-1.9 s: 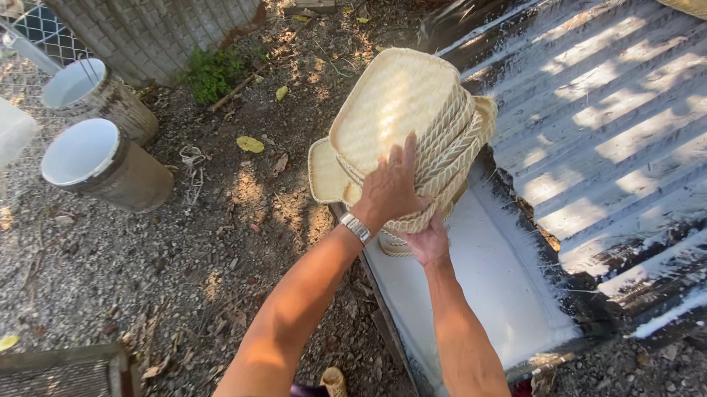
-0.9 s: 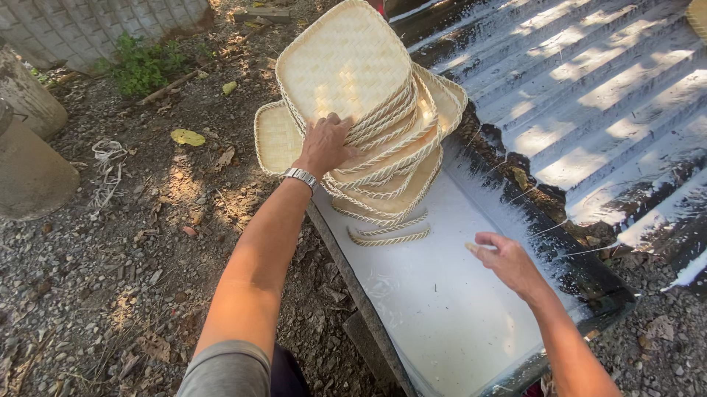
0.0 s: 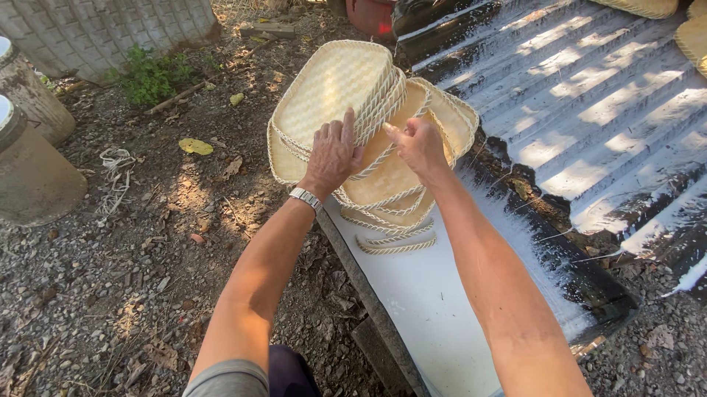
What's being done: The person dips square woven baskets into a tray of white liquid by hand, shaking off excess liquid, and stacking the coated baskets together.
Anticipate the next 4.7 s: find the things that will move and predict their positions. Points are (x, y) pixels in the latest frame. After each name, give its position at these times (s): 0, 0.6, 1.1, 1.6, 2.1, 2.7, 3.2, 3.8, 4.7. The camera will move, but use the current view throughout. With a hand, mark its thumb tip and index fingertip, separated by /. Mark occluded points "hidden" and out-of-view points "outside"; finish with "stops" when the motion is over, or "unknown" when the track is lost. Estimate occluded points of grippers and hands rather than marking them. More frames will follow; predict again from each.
bunch of square woven baskets: (337, 97) (389, 94) (574, 158) (527, 285) (480, 309) (461, 293) (467, 289) (470, 281) (466, 289)
left hand: (359, 149)/(347, 106) (410, 162)/(413, 130) (408, 241)/(427, 198) (386, 168)/(398, 137) (374, 197)/(370, 158) (378, 205)/(373, 165) stops
right hand: (389, 125)/(402, 140) (446, 88)/(469, 77) (650, 175)/(702, 156) (592, 291)/(605, 272) (526, 313)/(566, 288) (434, 357)/(437, 307) (447, 361)/(444, 306) (458, 360)/(448, 306) (439, 308)/(466, 274)

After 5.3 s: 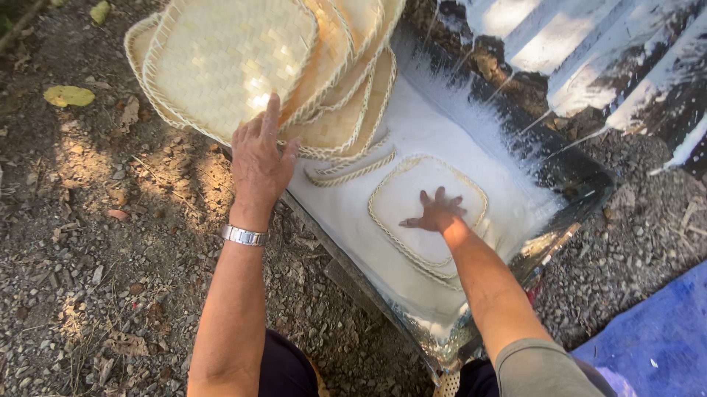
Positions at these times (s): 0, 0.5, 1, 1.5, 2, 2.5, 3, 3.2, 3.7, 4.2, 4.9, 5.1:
bunch of square woven baskets: (428, 212) (427, 209) (431, 206) (434, 210) (427, 210) (420, 211) (431, 205) (452, 197) (445, 234) (437, 216) (455, 173) (425, 192)
left hand: (295, 145)/(271, 94) (295, 145)/(271, 97) (298, 146)/(277, 103) (299, 145)/(279, 103) (295, 146)/(274, 104) (291, 145)/(273, 103) (292, 147)/(273, 105) (291, 149)/(273, 108) (291, 155)/(275, 116) (291, 157)/(273, 119) (388, 158)/(403, 153) (388, 169)/(416, 167)
right hand: (401, 226)/(421, 190) (374, 222)/(379, 201) (411, 220)/(439, 194) (467, 207)/(490, 199) (463, 222)/(487, 209) (458, 214)/(492, 229) (471, 209)/(486, 212) (485, 187)/(504, 182) (466, 194)/(489, 180) (452, 188)/(451, 143) (494, 177)/(471, 127) (458, 213)/(428, 183)

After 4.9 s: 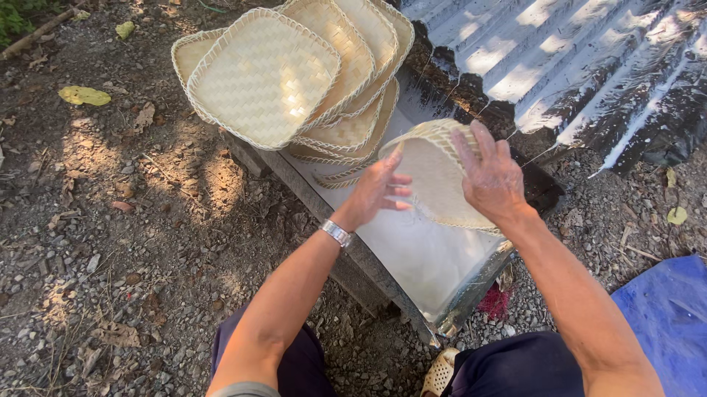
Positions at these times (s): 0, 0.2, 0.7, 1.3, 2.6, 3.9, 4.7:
bunch of square woven baskets: (442, 174) (436, 184) (454, 212) (500, 200) (528, 180) outside outside
bunch of square woven baskets: (274, 77) (274, 77) (274, 77) (274, 77) (274, 77) (274, 77) (249, 87)
left hand: (395, 153)/(402, 156) (395, 162)/(414, 166) (400, 190)/(370, 187) (396, 192)/(382, 174) (371, 179)/(396, 182) (350, 167)/(359, 173) (221, 137)/(200, 144)
right hand: (472, 174)/(457, 134) (446, 203)/(425, 175) (419, 238)/(399, 218) (405, 240)/(408, 204) (508, 184)/(509, 165) (422, 133)/(433, 121) (358, 59)/(398, 24)

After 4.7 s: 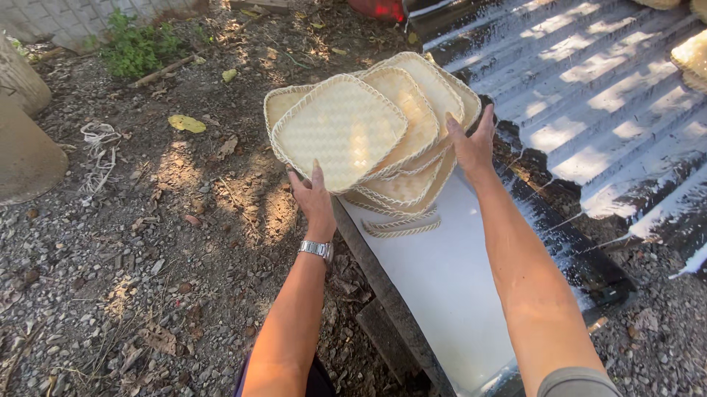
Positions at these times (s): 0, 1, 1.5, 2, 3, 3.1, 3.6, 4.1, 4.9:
bunch of square woven baskets: (348, 130) (391, 145) (497, 193) (538, 268) (467, 276) (465, 278) (459, 276) (461, 279) (479, 260)
left hand: (317, 167)/(295, 169) (345, 182)/(336, 168) (417, 202)/(402, 179) (468, 271)/(466, 252) (464, 280)/(441, 243) (453, 290)/(429, 241) (428, 299)/(423, 242) (423, 295)/(422, 251) (441, 269)/(429, 223)
right hand: (448, 122)/(492, 98) (458, 139)/(449, 138) (557, 217)/(536, 205) (599, 284)/(570, 275) (494, 295)/(499, 283) (488, 298)/(497, 285) (480, 305)/(482, 290) (473, 300)/(491, 294) (483, 269)/(492, 274)

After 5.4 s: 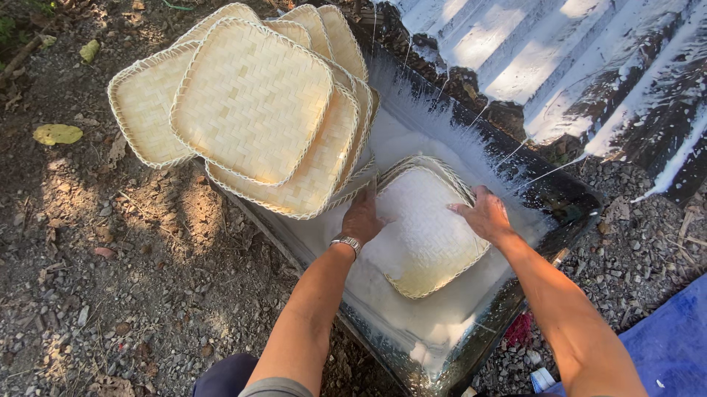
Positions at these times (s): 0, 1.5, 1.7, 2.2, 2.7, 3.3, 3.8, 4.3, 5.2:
bunch of square woven baskets: (425, 226) (426, 229) (432, 226) (440, 225) (416, 231) (439, 263) (424, 222) (433, 181) (415, 184)
left hand: (392, 219)/(369, 175) (428, 229)/(436, 213) (431, 236)/(451, 208) (391, 229)/(420, 204) (379, 234)/(402, 216) (410, 248)/(422, 230) (381, 206)/(386, 184) (373, 206)/(362, 189) (353, 220)/(359, 200)
right hand: (451, 208)/(477, 189) (468, 259)/(468, 199) (481, 262)/(477, 197) (498, 243)/(482, 211) (481, 233)/(474, 213) (476, 219)/(467, 211) (534, 188)/(522, 188) (503, 216)/(489, 184) (476, 223)/(510, 172)

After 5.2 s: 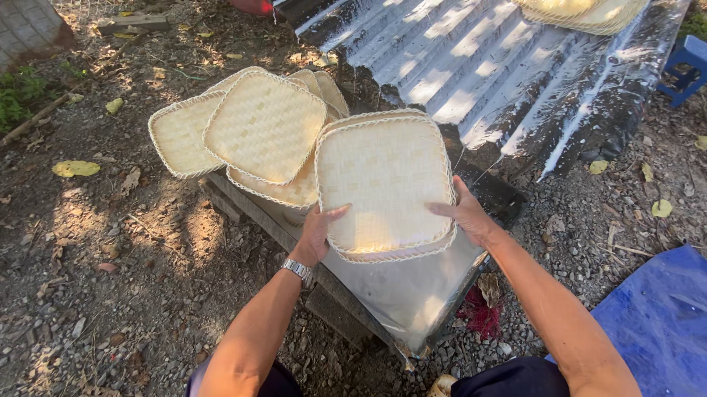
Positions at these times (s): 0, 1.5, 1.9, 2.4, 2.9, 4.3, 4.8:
bunch of square woven baskets: (386, 185) (394, 197) (388, 219) (402, 216) (429, 208) (441, 7) (441, 7)
square woven basket: (265, 127) (265, 127) (265, 127) (265, 127) (308, 186) (318, 193) (396, 194)
left hand: (342, 211)/(346, 201) (330, 185)/(343, 181) (323, 193)/(346, 198) (322, 194)/(353, 212) (315, 217)/(292, 187) (285, 209)/(265, 179) (286, 192)/(273, 182)
right hand: (429, 208)/(451, 179) (448, 248)/(474, 182) (440, 257)/(449, 201) (431, 232)/(446, 199) (473, 198)/(481, 173) (364, 203)/(364, 202) (437, 180)/(438, 173)

